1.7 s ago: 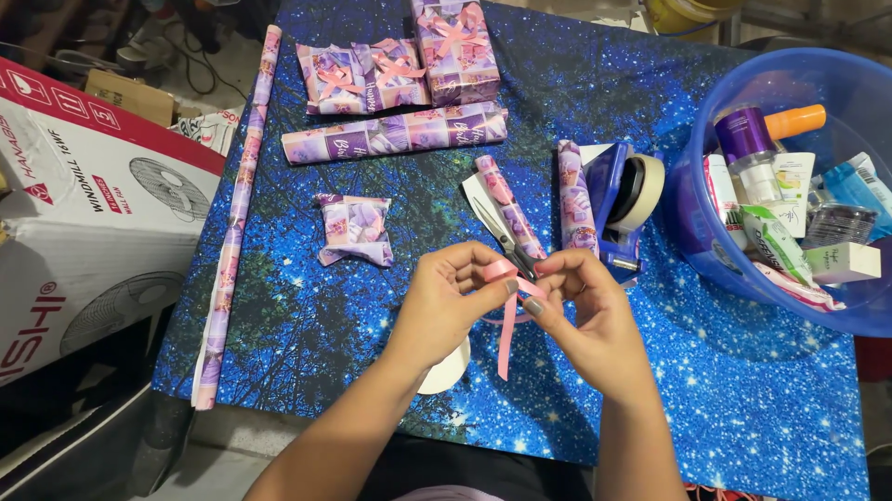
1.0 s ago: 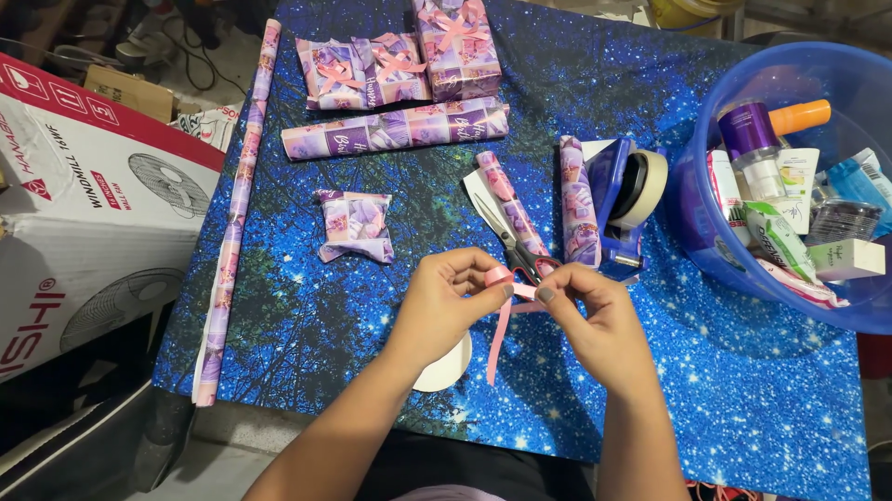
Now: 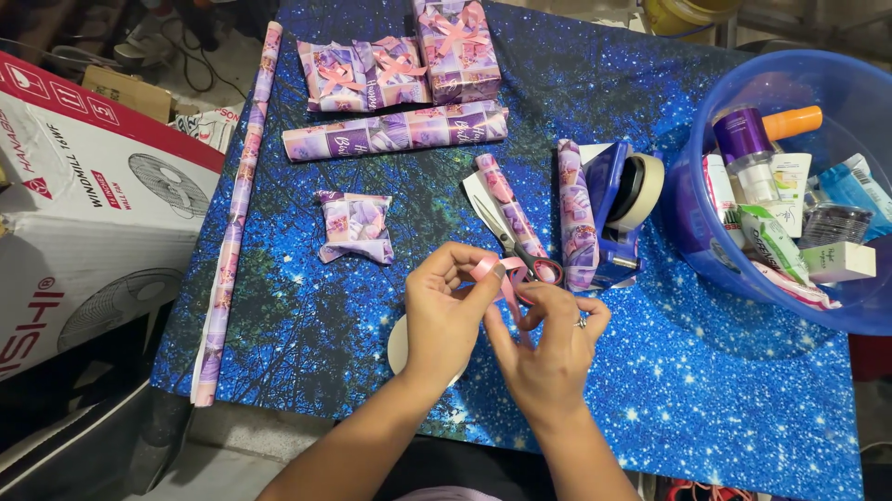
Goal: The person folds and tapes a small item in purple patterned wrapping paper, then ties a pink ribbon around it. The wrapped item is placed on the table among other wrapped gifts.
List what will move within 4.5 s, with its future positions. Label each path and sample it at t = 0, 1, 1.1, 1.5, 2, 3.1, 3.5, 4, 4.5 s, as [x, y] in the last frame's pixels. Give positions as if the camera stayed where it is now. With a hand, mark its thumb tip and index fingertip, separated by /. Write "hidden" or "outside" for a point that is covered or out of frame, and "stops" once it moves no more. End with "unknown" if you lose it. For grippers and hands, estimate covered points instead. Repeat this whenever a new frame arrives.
pink ribbon: [505, 274] [516, 290] [517, 291] [522, 296] [523, 302] [506, 315] [503, 315] [512, 317] [512, 308]
left hand: [498, 273]/[497, 264] [516, 289]/[518, 285] [521, 292]/[520, 287] [515, 299]/[522, 293] [519, 304]/[522, 294] [521, 325]/[521, 312] [521, 322]/[517, 300] [517, 322]/[518, 314] [513, 309]/[512, 290]
right hand: [486, 308]/[523, 285] [533, 287]/[536, 281] [539, 286]/[542, 284] [536, 293]/[536, 286] [537, 292]/[538, 287] [534, 325]/[539, 312] [528, 331]/[534, 321] [549, 306]/[525, 293] [532, 321]/[527, 319]

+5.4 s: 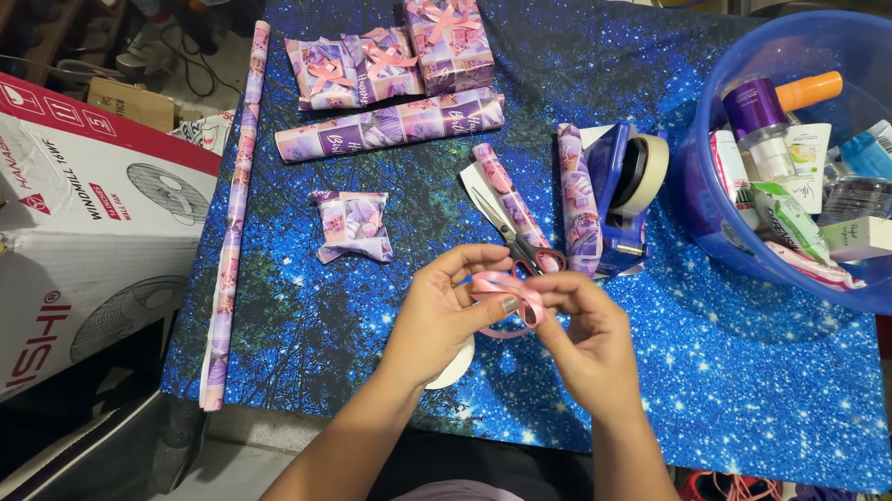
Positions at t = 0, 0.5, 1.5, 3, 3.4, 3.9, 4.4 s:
pink ribbon: [509, 294] [511, 317] [508, 326] [508, 282] [530, 299] [527, 299] [519, 293]
left hand: [511, 303]/[507, 255] [512, 327]/[516, 296] [499, 307]/[506, 291] [488, 281]/[483, 273] [509, 306]/[510, 294] [513, 310]/[517, 293] [502, 300]/[499, 290]
right hand: [530, 312]/[530, 283] [533, 320]/[528, 308] [542, 359]/[581, 275] [554, 309]/[548, 291] [546, 306]/[539, 294] [541, 302]/[539, 296] [538, 307]/[544, 292]

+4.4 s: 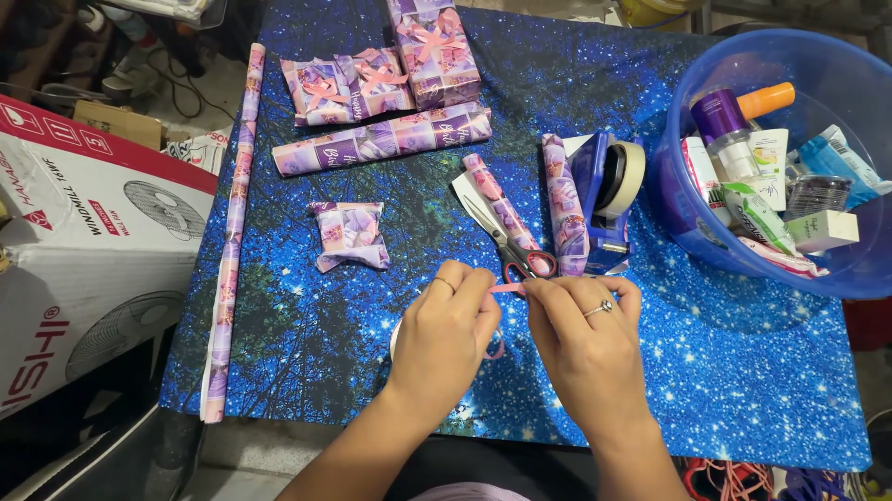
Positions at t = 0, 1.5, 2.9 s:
pink ribbon: [507, 288] [520, 306] [510, 302]
left hand: [492, 295]/[488, 287] [515, 328]/[508, 305] [514, 314]/[507, 295]
right hand: [526, 300]/[531, 285] [525, 314]/[530, 307] [520, 294]/[528, 291]

